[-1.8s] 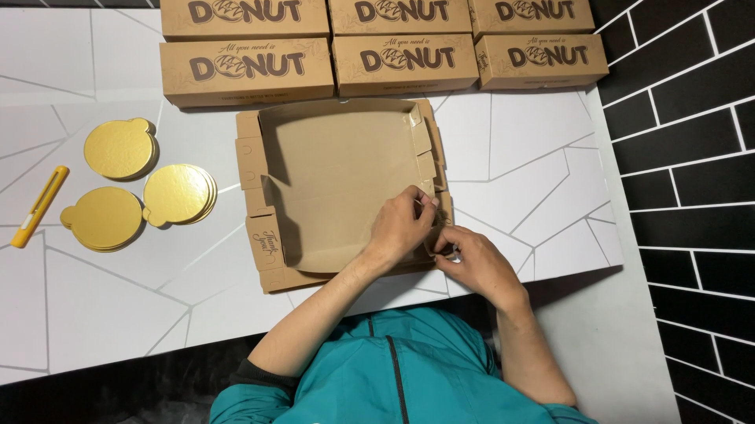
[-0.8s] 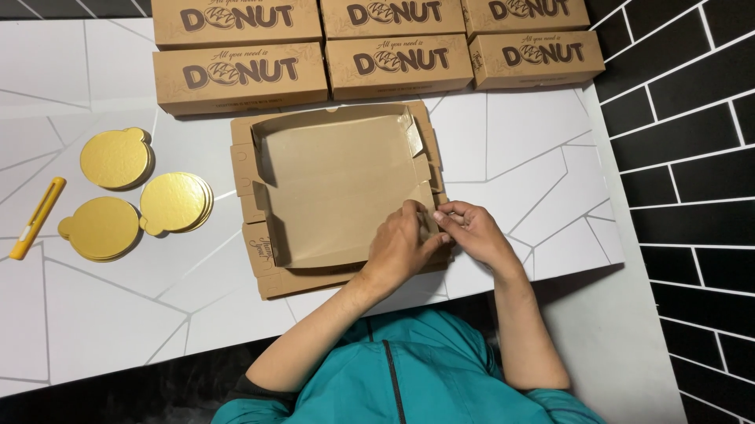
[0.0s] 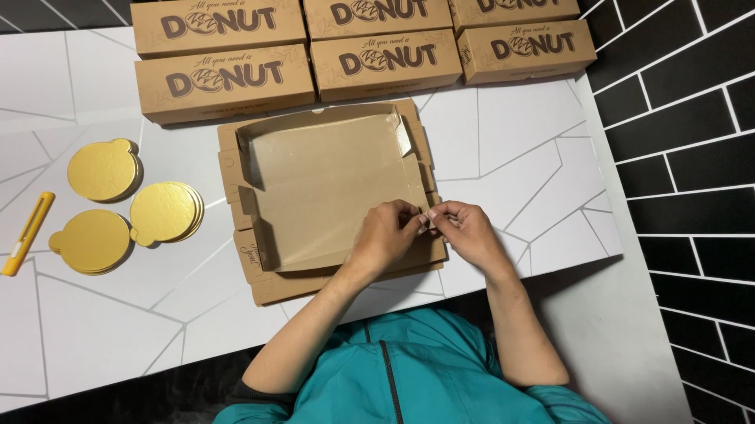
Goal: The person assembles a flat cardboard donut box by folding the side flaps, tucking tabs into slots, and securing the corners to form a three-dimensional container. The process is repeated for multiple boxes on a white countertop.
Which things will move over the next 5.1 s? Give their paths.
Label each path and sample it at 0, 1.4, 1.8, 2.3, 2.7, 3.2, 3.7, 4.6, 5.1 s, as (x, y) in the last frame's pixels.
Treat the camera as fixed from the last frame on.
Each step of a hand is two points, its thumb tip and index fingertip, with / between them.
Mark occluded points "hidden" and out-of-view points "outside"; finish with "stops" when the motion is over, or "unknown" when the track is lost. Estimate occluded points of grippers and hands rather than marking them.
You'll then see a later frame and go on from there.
right hand: (432, 215)/(425, 214) (433, 212)/(426, 214) (435, 212)/(428, 216) (433, 212)/(426, 218) (431, 214)/(428, 219) (428, 220)/(425, 218) (423, 220)/(421, 218) (424, 218)/(424, 213) (427, 223)/(429, 196)

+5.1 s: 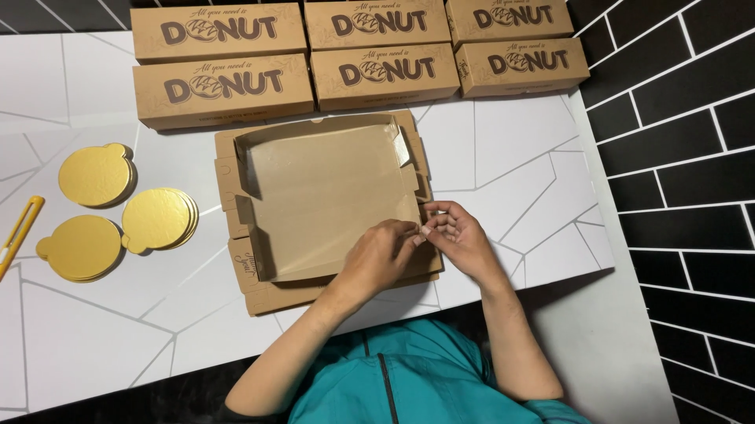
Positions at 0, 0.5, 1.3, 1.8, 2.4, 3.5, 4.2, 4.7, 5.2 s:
brown cardboard donut box: (328, 198) (329, 195) (326, 190) (325, 191) (319, 191) (323, 211) (321, 216) (321, 214) (325, 221)
left hand: (418, 237)/(416, 228) (247, 179)/(210, 164) (262, 215)/(220, 186) (384, 241)/(372, 190) (399, 177)/(396, 182) (411, 202)/(387, 213) (411, 197)/(396, 203) (402, 199)/(390, 200) (414, 196)/(396, 212)
right hand: (423, 234)/(426, 206) (408, 172)/(416, 156) (409, 195)/(413, 177) (411, 203)/(401, 177) (410, 198)/(407, 185) (421, 201)/(416, 195) (418, 191)/(412, 191) (417, 200)/(412, 195) (413, 198)/(413, 201)

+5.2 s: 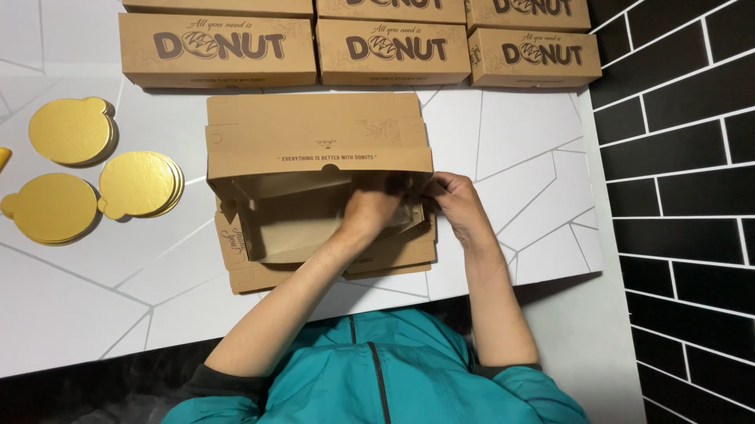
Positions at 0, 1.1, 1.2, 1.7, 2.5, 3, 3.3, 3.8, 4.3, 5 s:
brown cardboard donut box: (321, 203) (324, 198) (325, 198) (324, 186) (321, 179) (331, 187) (327, 186) (326, 185) (339, 198) (326, 207)
left hand: (415, 185)/(394, 199) (405, 198)/(399, 198) (405, 204)/(401, 207) (282, 207)/(274, 200) (233, 223)/(215, 186) (231, 213)/(231, 203) (231, 217)/(234, 209) (222, 220)/(233, 221) (225, 214)/(239, 218) (225, 211)/(241, 215)
right hand: (415, 186)/(414, 190) (417, 200)/(411, 206) (412, 200)/(408, 207) (421, 208)/(421, 212) (221, 201)/(240, 189) (238, 223)/(253, 220) (245, 222)/(250, 206) (221, 206)/(258, 201) (290, 183)/(262, 179) (223, 204)/(230, 223)

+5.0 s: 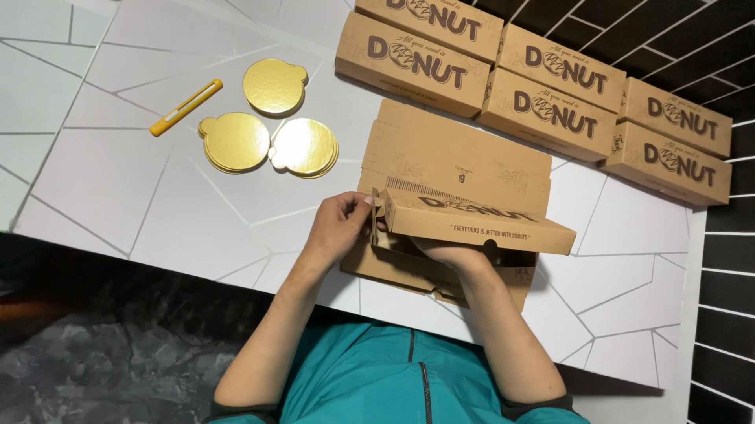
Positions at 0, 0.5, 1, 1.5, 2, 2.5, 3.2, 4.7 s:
brown cardboard donut box: (465, 230) (471, 219) (470, 213) (470, 217) (470, 217) (471, 219) (472, 222) (469, 208)
left hand: (373, 200)/(380, 208) (381, 211)/(381, 212) (373, 207)/(376, 209) (373, 204)/(378, 208) (370, 204)/(377, 210) (374, 204)/(377, 211) (380, 208)/(377, 210) (373, 179)/(387, 168)
right hand: (387, 195)/(372, 211) (386, 223)/(412, 231) (398, 220)/(394, 221) (402, 226)/(401, 221) (393, 225)/(400, 222) (396, 213)/(394, 210) (396, 208)/(394, 206) (547, 240)/(557, 216)

